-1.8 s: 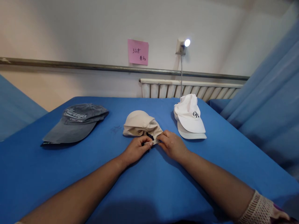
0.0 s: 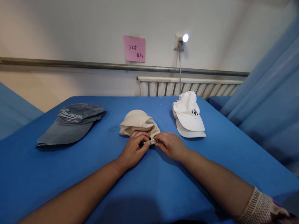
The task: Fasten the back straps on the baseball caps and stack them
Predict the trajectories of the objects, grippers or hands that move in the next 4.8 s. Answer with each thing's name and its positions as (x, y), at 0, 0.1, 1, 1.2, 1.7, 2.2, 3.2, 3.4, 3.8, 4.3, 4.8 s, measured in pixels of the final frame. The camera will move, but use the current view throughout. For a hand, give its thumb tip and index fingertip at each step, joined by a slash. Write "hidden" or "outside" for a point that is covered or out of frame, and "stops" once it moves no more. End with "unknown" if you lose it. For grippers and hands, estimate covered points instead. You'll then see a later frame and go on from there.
left hand: (150, 142)/(150, 145) (150, 142)/(150, 143) (147, 141)/(148, 141) (148, 141)/(148, 144) (149, 142)/(147, 147) (148, 144)/(150, 136) (150, 142)/(149, 145) (150, 142)/(149, 145) (153, 143)/(151, 140) (148, 139)/(145, 137) (148, 139)/(146, 138)
right hand: (156, 144)/(153, 141) (157, 142)/(154, 140) (159, 140)/(156, 138) (158, 142)/(154, 140) (156, 145)/(154, 143) (159, 140)/(156, 138) (157, 144)/(154, 140) (156, 144)/(154, 141) (156, 144)/(153, 141) (167, 128)/(165, 129) (160, 140)/(162, 142)

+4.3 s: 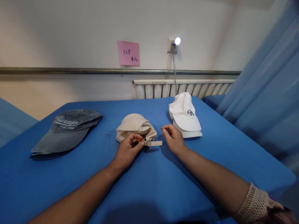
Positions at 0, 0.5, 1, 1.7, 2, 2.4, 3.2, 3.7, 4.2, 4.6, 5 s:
left hand: (144, 142)/(142, 140) (144, 142)/(143, 142) (150, 148)/(155, 142) (148, 142)/(149, 134) (149, 142)/(148, 135) (149, 143)/(150, 138) (148, 143)/(150, 139) stops
right hand: (163, 130)/(162, 131) (156, 142)/(160, 145) (156, 138)/(160, 142) (151, 145)/(147, 135) (152, 142)/(148, 137) (152, 142)/(147, 138) (151, 141)/(148, 139) (151, 142)/(148, 140) stops

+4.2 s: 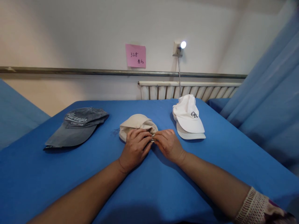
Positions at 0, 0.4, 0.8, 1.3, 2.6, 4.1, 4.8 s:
right hand: (155, 140)/(152, 140) (154, 140)/(153, 140) (155, 141)/(153, 141) (155, 141)/(153, 142) (159, 139)/(157, 141) (156, 142)/(158, 145) (156, 143)/(155, 143)

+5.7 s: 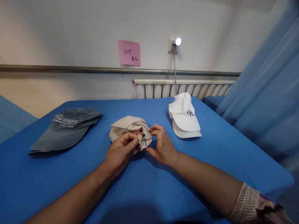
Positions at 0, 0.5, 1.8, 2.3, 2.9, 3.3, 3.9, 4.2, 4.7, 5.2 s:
left hand: (141, 140)/(139, 142) (136, 139)/(134, 142) (145, 150)/(148, 144) (141, 148)/(143, 142) (143, 149)/(143, 145) (140, 148)/(142, 147) (141, 147)/(143, 146) (143, 150)/(146, 148) (142, 149)/(146, 147) (141, 147)/(144, 143)
right hand: (146, 147)/(149, 135) (150, 144)/(144, 146) (149, 148)/(149, 143) (151, 141)/(147, 137) (151, 139)/(152, 133) (154, 142)/(151, 144) (145, 148)/(148, 146) (149, 149)/(149, 151) (149, 152)/(147, 152) (150, 149)/(145, 148)

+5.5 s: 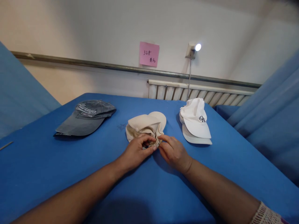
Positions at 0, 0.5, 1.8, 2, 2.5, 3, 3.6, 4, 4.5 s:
left hand: (157, 146)/(158, 143) (154, 141)/(149, 142) (153, 146)/(155, 143) (154, 147)/(155, 145) (153, 147)/(156, 148) (152, 148)/(154, 150) (153, 149)/(155, 149) (153, 150)/(155, 150) (155, 149)/(159, 150)

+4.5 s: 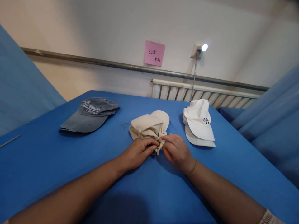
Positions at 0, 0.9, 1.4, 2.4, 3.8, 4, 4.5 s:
left hand: (158, 148)/(161, 150) (159, 146)/(163, 145) (160, 147)/(165, 146) (161, 143)/(157, 142) (162, 146)/(156, 141) (161, 144)/(155, 141) (161, 143)/(156, 141)

